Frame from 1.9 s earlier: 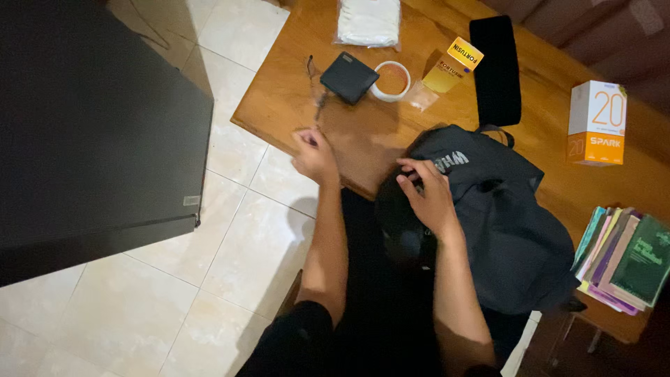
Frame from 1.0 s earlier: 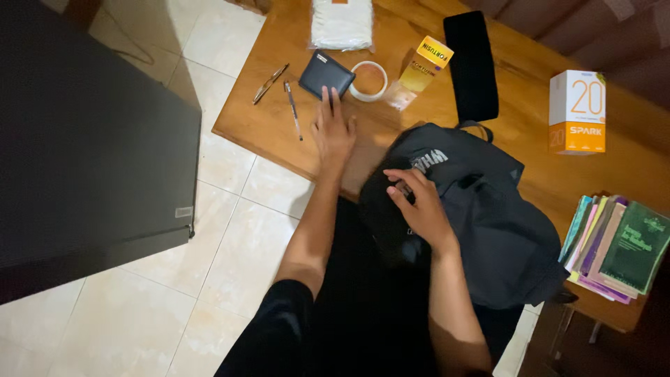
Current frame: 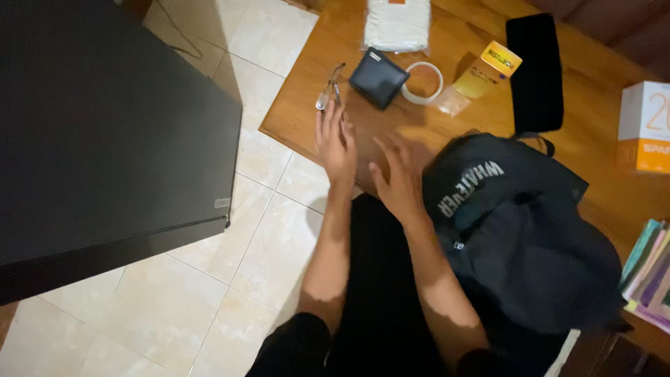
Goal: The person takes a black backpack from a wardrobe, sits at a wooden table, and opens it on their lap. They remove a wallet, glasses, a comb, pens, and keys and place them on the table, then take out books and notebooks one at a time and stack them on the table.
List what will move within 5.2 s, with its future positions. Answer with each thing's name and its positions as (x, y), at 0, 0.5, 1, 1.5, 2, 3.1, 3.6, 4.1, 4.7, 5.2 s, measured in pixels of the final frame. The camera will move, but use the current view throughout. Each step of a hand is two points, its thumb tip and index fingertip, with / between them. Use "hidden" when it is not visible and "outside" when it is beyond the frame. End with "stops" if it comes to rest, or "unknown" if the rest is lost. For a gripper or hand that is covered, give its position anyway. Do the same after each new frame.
black backpack: (518, 230) (552, 263) (549, 268) (534, 264) (525, 259) (510, 255) (515, 260) (507, 246) stops
eyeglasses: (329, 88) (308, 91) stops
blue comb: hidden hidden hidden hidden (445, 198) hidden (466, 228) (480, 236) (485, 226) (385, 168)
left hand: (349, 123)/(341, 104) (481, 242)/(483, 220) (446, 200)/(464, 196) (441, 192)/(445, 181) (435, 182)/(443, 176) (429, 193)/(450, 174) (456, 241)/(475, 233) (463, 263)/(473, 237) (493, 249)/(484, 233) (339, 167)/(341, 166)
right hand: (372, 166)/(378, 138) (504, 251)/(516, 231) (496, 253)/(517, 228) (493, 185)/(500, 181) (497, 210)/(493, 208) (481, 222)/(474, 219) (502, 223)/(496, 213) (509, 219)/(504, 216) (509, 223)/(514, 217) (437, 202)/(449, 181)

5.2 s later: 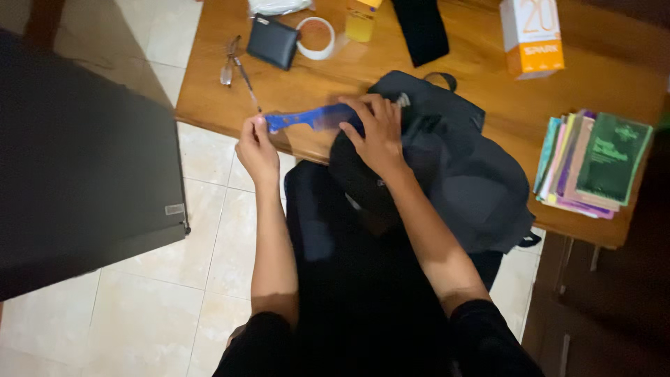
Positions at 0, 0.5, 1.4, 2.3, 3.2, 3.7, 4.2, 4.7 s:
black backpack: (434, 162) (439, 163) (436, 156) (428, 173) (410, 146) (424, 156) (428, 164) (421, 166)
blue comb: (309, 118) (292, 83) (262, 81) stops
black pen: hidden hidden hidden (359, 127) (247, 84) stops
left hand: (259, 119)/(264, 121) (257, 108)/(245, 97) (388, 125)/(382, 109) (332, 144)/(336, 135) (336, 121)/(334, 119) (372, 115)/(363, 107) (363, 114)/(364, 114) (356, 123)/(356, 106)
right hand: (344, 126)/(346, 103) (316, 97)/(317, 92) (407, 137)/(406, 127) (389, 116)/(392, 105) (372, 121)/(368, 116) (397, 101)/(393, 91) (386, 95)/(388, 86) (387, 129)/(390, 121)

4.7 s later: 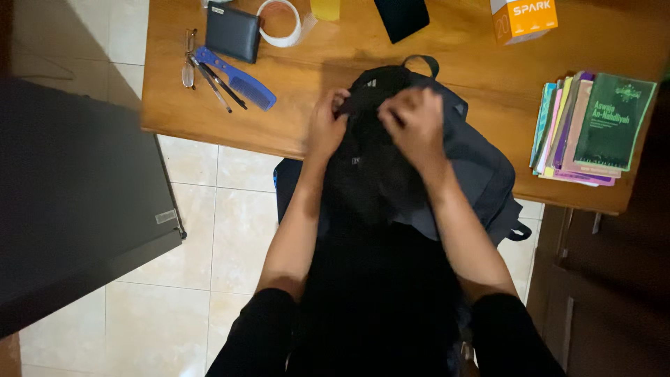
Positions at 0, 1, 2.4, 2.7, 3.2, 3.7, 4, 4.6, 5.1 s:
black backpack: (419, 152) (418, 155) (426, 129) (427, 113) (427, 113) (427, 113) (423, 123) (421, 132) (418, 121)
keys with red tag: hidden hidden (368, 123) (305, 83) (278, 60) (271, 65) stops
left hand: (348, 110)/(347, 92) (329, 130)/(321, 118) (325, 98)/(310, 95) (298, 99)/(301, 88) (262, 57)/(256, 49) (308, 105)/(308, 98) (375, 143)/(361, 128) (381, 154)/(375, 147) (409, 127)/(404, 108)
right hand: (381, 117)/(383, 109) (373, 150)/(366, 140) (384, 128)/(387, 121) (319, 82)/(321, 75) (298, 59)/(306, 46) (354, 103)/(352, 97) (374, 134)/(381, 128) (392, 137)/(398, 138) (424, 108)/(428, 107)

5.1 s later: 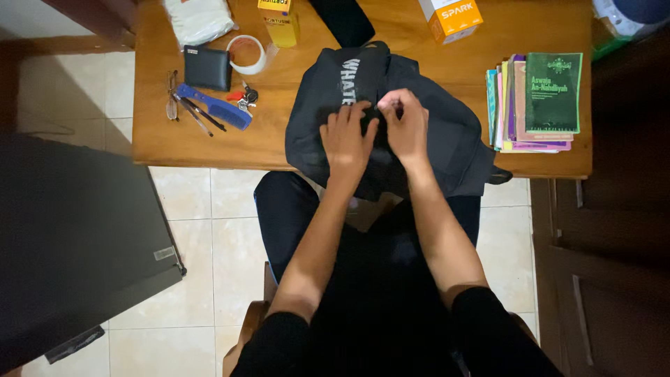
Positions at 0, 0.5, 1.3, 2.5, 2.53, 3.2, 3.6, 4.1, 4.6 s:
black backpack: (387, 120) (390, 120) (395, 132) (398, 145) (396, 145) (391, 149) (400, 149) (411, 158) (393, 159)
left hand: (374, 122)/(366, 106) (379, 122)/(373, 109) (392, 163)/(392, 140) (369, 138)/(365, 142) (369, 138)/(365, 144) (373, 141)/(369, 150) (441, 174)/(433, 157) (461, 201)/(455, 180) (454, 202)/(447, 196)
right hand: (383, 103)/(386, 101) (402, 66)/(407, 66) (399, 159)/(409, 151) (386, 167)/(396, 165) (385, 168)/(397, 166) (399, 164)/(406, 159) (457, 155)/(462, 153) (521, 150)/(524, 152) (518, 146)/(524, 145)

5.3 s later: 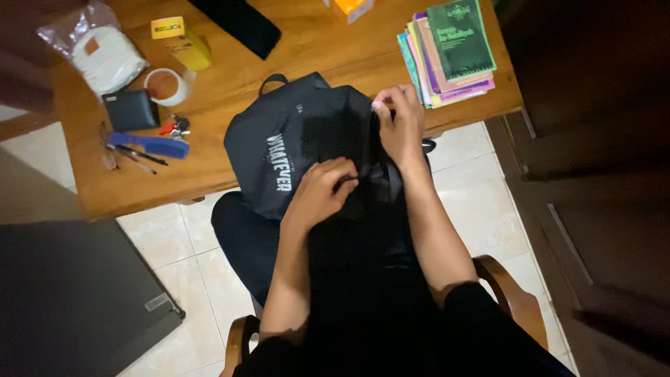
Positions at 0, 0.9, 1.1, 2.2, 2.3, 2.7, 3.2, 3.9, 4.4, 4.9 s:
black backpack: (314, 149) (301, 156) (294, 163) (313, 166) (311, 163) (279, 118) (313, 117) (305, 120) (304, 127) (316, 135)
left hand: (357, 182)/(352, 178) (337, 167)/(332, 165) (330, 168)/(327, 172) (268, 178)/(259, 172) (256, 168)/(250, 164) (159, 91)/(152, 90) (311, 146)/(281, 122) (251, 156)/(243, 161) (342, 161)/(332, 145) (300, 124)/(291, 110)
right hand: (377, 101)/(381, 98) (353, 110)/(357, 107) (331, 112)/(334, 108) (366, 109)/(367, 107) (367, 99)/(365, 100) (372, 48)/(375, 44) (328, 140)/(327, 125) (360, 102)/(357, 88) (341, 116)/(347, 98) (356, 151)/(352, 140)

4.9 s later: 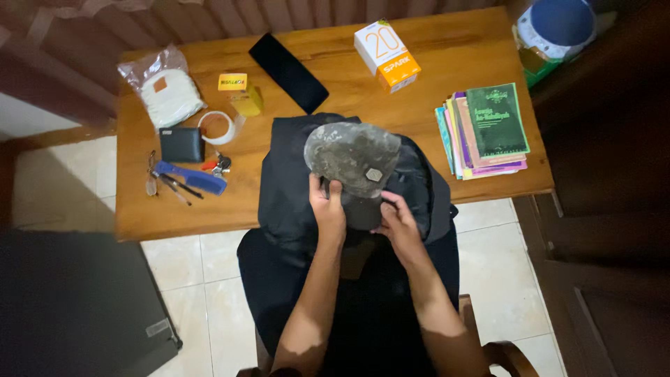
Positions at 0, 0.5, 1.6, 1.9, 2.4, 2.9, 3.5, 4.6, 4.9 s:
black backpack: (351, 188) (349, 175) (341, 160) (341, 158) (359, 172) (358, 178) (347, 184) (341, 169) (333, 170)
camouflage cap: (353, 164) (437, 70) (463, 52) stops
green book: (497, 120) (497, 120) (497, 120) (497, 120) (497, 120) (480, 122) (471, 143) (399, 184) (359, 179)
stack of colorful books: (481, 133) (481, 133) (481, 133) (481, 133) (481, 133) (470, 133) (459, 140) stops
left hand: (338, 178)/(330, 163) (383, 159)/(379, 143) (322, 161)/(308, 138) (308, 143)/(302, 124) (442, 195)/(443, 165) (459, 190)/(458, 160) (436, 182)/(424, 155) (323, 178)/(316, 174) (300, 177)/(289, 185)
right hand: (384, 206)/(381, 194) (470, 102)/(476, 103) (395, 185)/(407, 155) (413, 184)/(431, 154) (487, 162)/(508, 146) (486, 144)/(509, 137) (484, 160)/(496, 157) (420, 188)/(430, 174) (376, 180)/(393, 170)

